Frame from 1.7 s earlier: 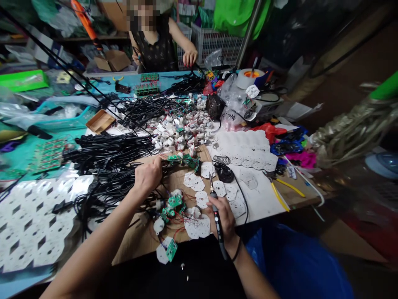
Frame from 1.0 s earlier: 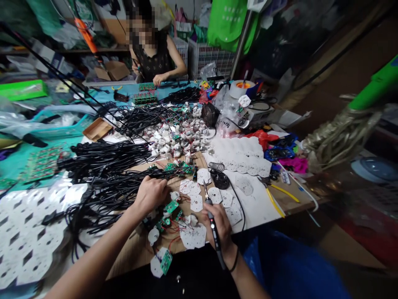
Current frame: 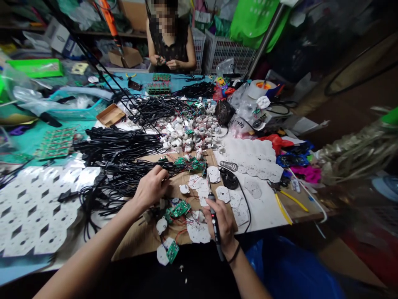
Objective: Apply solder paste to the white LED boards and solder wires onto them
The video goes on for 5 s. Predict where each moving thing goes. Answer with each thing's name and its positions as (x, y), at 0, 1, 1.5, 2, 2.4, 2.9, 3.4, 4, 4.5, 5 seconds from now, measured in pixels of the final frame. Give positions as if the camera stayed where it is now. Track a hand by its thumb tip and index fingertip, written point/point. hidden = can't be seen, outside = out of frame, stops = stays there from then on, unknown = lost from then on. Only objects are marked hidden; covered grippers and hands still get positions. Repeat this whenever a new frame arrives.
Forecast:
black soldering iron: (214, 219) (212, 205) (203, 178) (226, 215) (235, 225) (253, 227) (251, 224) (255, 222) (237, 223) (220, 215)
black cable with green circuit board: (180, 163) (198, 176) (195, 204) (198, 196) (196, 199) (198, 201) (195, 205) (188, 196) (192, 199) (193, 197)
left hand: (169, 179)/(168, 179) (186, 181)/(184, 183) (180, 199)/(179, 201) (200, 193)/(192, 196) (189, 177)/(182, 185) (199, 184)/(193, 185) (197, 191)/(190, 189) (190, 183)/(188, 183) (194, 186)/(190, 187) (191, 181)/(187, 186)
right hand: (208, 209)/(206, 199) (207, 195)/(204, 183) (207, 166)/(198, 157) (218, 210)/(216, 201) (228, 217)/(226, 210) (243, 207)/(241, 203) (241, 201)/(239, 197) (244, 203)/(242, 198) (227, 208)/(225, 203) (210, 202)/(207, 197)

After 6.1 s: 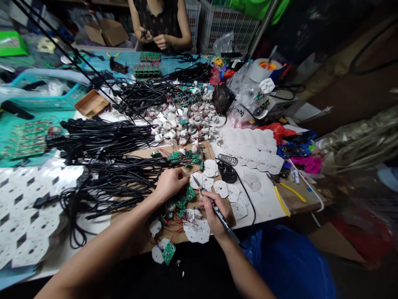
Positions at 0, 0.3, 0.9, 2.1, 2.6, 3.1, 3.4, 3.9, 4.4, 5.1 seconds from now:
black soldering iron: (216, 210) (217, 209) (219, 210) (221, 212) (222, 213) (223, 214) (224, 214) (224, 216) (224, 215) (220, 212)
left hand: (187, 176)/(183, 181) (187, 176)/(186, 179) (188, 178)/(186, 180) (187, 179)/(187, 180) (182, 175)/(182, 177) (158, 140)/(160, 134) (159, 139)/(160, 132) (169, 174)/(170, 174) (179, 178)/(175, 180) (185, 177)/(184, 180)
right hand: (205, 198)/(202, 193) (208, 196)/(204, 193) (208, 196)/(205, 193) (209, 197)/(206, 193) (212, 200)/(208, 196) (215, 202)/(210, 198) (214, 202)/(210, 198) (214, 201)/(209, 197) (214, 201)/(209, 196) (209, 196)/(205, 193)

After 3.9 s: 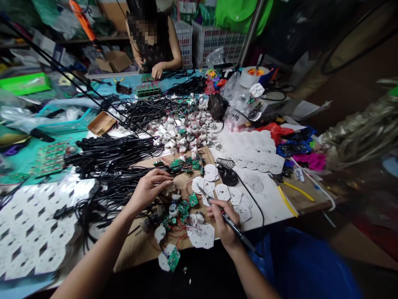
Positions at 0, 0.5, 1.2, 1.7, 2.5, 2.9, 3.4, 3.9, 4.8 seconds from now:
black soldering iron: (226, 218) (226, 218) (221, 215) stops
left hand: (170, 180)/(172, 181) (179, 183)/(176, 187) (187, 183)/(186, 187) (186, 183)/(186, 187) (186, 184)/(186, 187) (189, 183)/(190, 183) (189, 183)/(187, 186) stops
right hand: (214, 204)/(210, 201) (214, 204)/(210, 200) (209, 200)/(206, 197) stops

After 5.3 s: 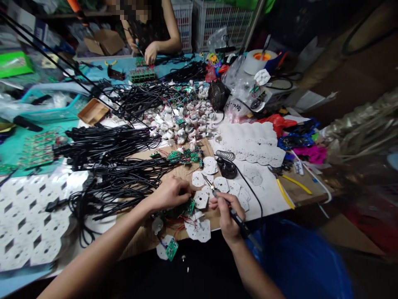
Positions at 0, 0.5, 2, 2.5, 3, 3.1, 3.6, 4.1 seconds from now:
black soldering iron: (233, 213) (235, 216) (236, 214) (237, 214) (247, 216) (250, 216) (258, 210) (255, 203)
black cable with green circuit board: (175, 157) (175, 157) (193, 162) (178, 160) (197, 185) (197, 185) (199, 182) (187, 187)
left hand: (188, 194)/(189, 197) (194, 200)/(193, 203) (169, 159)/(168, 161) (162, 152)/(160, 153) (187, 175)/(183, 179) (196, 175)/(189, 179) (205, 172)/(200, 174) (190, 177)/(189, 178)
right hand: (221, 197)/(216, 193) (223, 200)/(219, 196) (226, 201)/(222, 196) (226, 200)/(222, 195) (236, 200)/(232, 194) (239, 199)/(235, 194) (246, 191)/(242, 187) (243, 186)/(240, 185)

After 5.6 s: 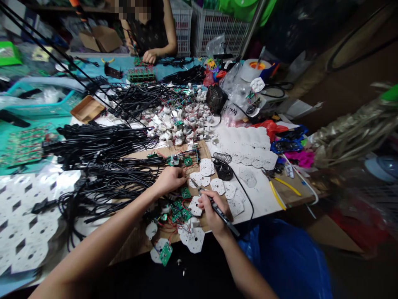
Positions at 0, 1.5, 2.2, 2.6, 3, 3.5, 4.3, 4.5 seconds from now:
black soldering iron: (215, 208) (217, 206) (219, 207) (219, 207) (219, 206) (219, 206) (222, 208) (223, 207)
left hand: (184, 179)/(184, 182) (185, 179)/(185, 180) (184, 178)/(185, 180) (178, 158)/(173, 161) (172, 136)/(170, 131) (163, 147)/(167, 146) (178, 174)/(174, 171) (188, 181)/(186, 180)
right hand: (205, 194)/(201, 193) (206, 193)/(202, 191) (209, 194)/(205, 191) (210, 194)/(206, 191) (209, 193)/(205, 191) (210, 193)/(205, 191) (212, 193)/(208, 190) (214, 193)/(209, 190)

